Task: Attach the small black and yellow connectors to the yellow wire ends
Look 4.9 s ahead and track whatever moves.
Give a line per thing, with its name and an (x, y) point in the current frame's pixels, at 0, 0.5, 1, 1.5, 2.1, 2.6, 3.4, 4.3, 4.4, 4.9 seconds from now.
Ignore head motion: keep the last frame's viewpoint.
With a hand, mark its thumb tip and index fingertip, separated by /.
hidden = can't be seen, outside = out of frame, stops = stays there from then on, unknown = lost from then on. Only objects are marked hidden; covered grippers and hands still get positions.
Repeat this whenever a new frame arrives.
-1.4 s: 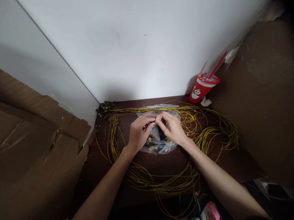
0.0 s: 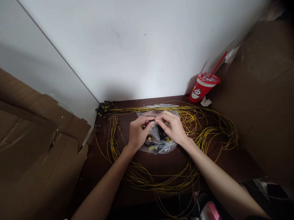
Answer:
long thin yellow wire: (156, 121) (156, 120) (157, 121) (157, 120) (155, 119) (151, 121) (144, 119) (139, 129) (134, 125) (134, 113)
left hand: (154, 122)/(155, 119) (153, 122)/(155, 120) (154, 123)/(156, 121) (154, 122)/(155, 120) (152, 121)/(153, 118) (151, 119)/(154, 125) (137, 112)/(144, 116) (150, 120)/(148, 131) (145, 115)/(146, 127) (132, 109)/(139, 120)
right hand: (157, 120)/(155, 122) (160, 120)/(158, 115) (158, 121)/(158, 121) (158, 120)/(159, 124) (160, 118)/(160, 121) (155, 124)/(153, 122) (155, 124)/(156, 125) (154, 127)/(153, 125) (155, 125)/(155, 124) (158, 121)/(157, 119)

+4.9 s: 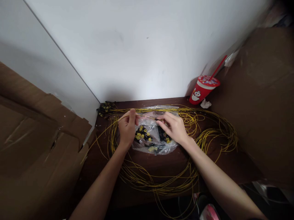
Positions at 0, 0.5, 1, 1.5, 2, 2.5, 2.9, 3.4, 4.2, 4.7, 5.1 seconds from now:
small black and yellow connector: (158, 120) (163, 117) (154, 115) (156, 119) (157, 123) (155, 126) (156, 125) (157, 123) (157, 124) (155, 125) (157, 123)
long thin yellow wire: (136, 114) (142, 132) (135, 113) (130, 112) (140, 117) (144, 120) (138, 115) (133, 113) (133, 113) (142, 120) (139, 114)
left hand: (134, 109)/(140, 121) (150, 118)/(150, 129) (136, 109)/(139, 119) (128, 106)/(132, 116) (145, 114)/(146, 125) (150, 121)/(149, 131) (142, 114)/(143, 125) (135, 108)/(137, 122) (133, 108)/(136, 122) (150, 118)/(148, 131) (142, 112)/(143, 125)
right hand: (158, 122)/(157, 120) (164, 119)/(163, 116) (166, 119)/(163, 115) (171, 113)/(170, 106) (157, 125)/(154, 123) (156, 128)/(158, 132) (156, 128)/(154, 129) (157, 126)/(155, 126) (157, 126)/(155, 126) (155, 128)/(153, 127) (157, 126)/(155, 125)

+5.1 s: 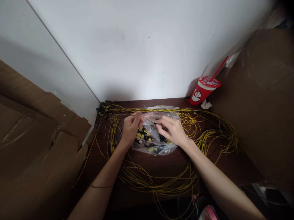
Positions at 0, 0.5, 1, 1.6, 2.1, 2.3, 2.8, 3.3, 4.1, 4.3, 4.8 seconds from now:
small black and yellow connector: (157, 123) (156, 124) (157, 123) (151, 119) (151, 119) (150, 118) (153, 119) (141, 115) (149, 120) (148, 119) (156, 123)
long thin yellow wire: (139, 114) (135, 114) (142, 122) (140, 116) (141, 116) (140, 116) (141, 117) (135, 113) (142, 116) (141, 116) (144, 117)
left hand: (142, 112)/(144, 125) (137, 109)/(138, 122) (153, 123)/(154, 124) (150, 119)/(150, 120) (148, 120)/(150, 120) (149, 119)/(150, 120) (150, 120)/(152, 121) (138, 110)/(141, 114) (145, 116)/(149, 121) (144, 116)/(148, 121) (152, 120)/(156, 123)
right hand: (158, 126)/(155, 125) (157, 126)/(155, 126) (158, 126)/(154, 124) (160, 120)/(160, 113) (178, 113)/(175, 113) (175, 115)/(173, 114) (173, 115)/(171, 108) (172, 112)/(172, 112) (179, 112)/(174, 110) (188, 111)/(179, 108) (155, 126)/(154, 123)

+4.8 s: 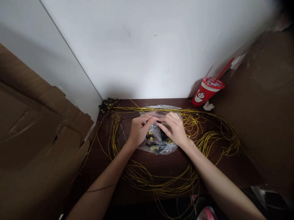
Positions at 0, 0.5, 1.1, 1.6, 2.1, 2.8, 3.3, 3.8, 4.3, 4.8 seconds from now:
small black and yellow connector: (158, 122) (165, 117) (160, 121) (161, 121) (158, 120) stops
long thin yellow wire: (147, 116) (137, 112) (145, 114) (145, 113) (145, 116) (145, 115) (146, 115) (145, 117) (146, 115) (147, 114)
left hand: (155, 118)/(159, 122) (134, 106)/(137, 111) (153, 117)/(154, 120) (148, 112)/(148, 113) (156, 119)/(155, 121) (158, 120)/(158, 119) (157, 121)/(159, 119) stops
right hand: (158, 125)/(156, 121) (165, 119)/(164, 118) (160, 123)/(160, 122) (161, 122)/(161, 122) (161, 121)/(158, 119) (161, 119)/(160, 120) (161, 120)/(160, 119) (161, 121)/(161, 123) stops

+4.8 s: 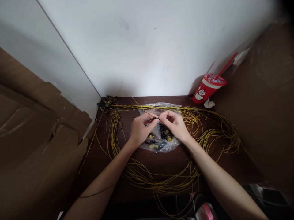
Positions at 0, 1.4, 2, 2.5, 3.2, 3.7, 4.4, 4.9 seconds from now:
small black and yellow connector: (158, 118) (159, 117) (158, 117) (158, 117) (157, 117) (156, 118) (162, 114) (160, 116)
right hand: (160, 117)/(160, 120) (162, 116)/(161, 118) (160, 118)/(158, 118) (158, 119)/(157, 119) (157, 120)/(157, 118) (157, 120)/(156, 118) (169, 110)/(169, 108) (162, 118)/(162, 113)

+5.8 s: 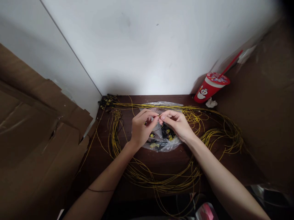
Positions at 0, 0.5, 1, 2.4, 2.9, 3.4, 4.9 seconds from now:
left hand: (158, 117)/(160, 117) (159, 117)/(161, 118) (159, 118)/(160, 118) (159, 119)/(161, 118) (157, 118)/(158, 119) (156, 119)/(158, 120) (157, 121)/(155, 124)
right hand: (161, 117)/(160, 119) (162, 117)/(161, 117) (161, 117)/(161, 118) (160, 117)/(160, 118) (161, 117)/(160, 118) (160, 119)/(158, 120) (156, 120)/(156, 123)

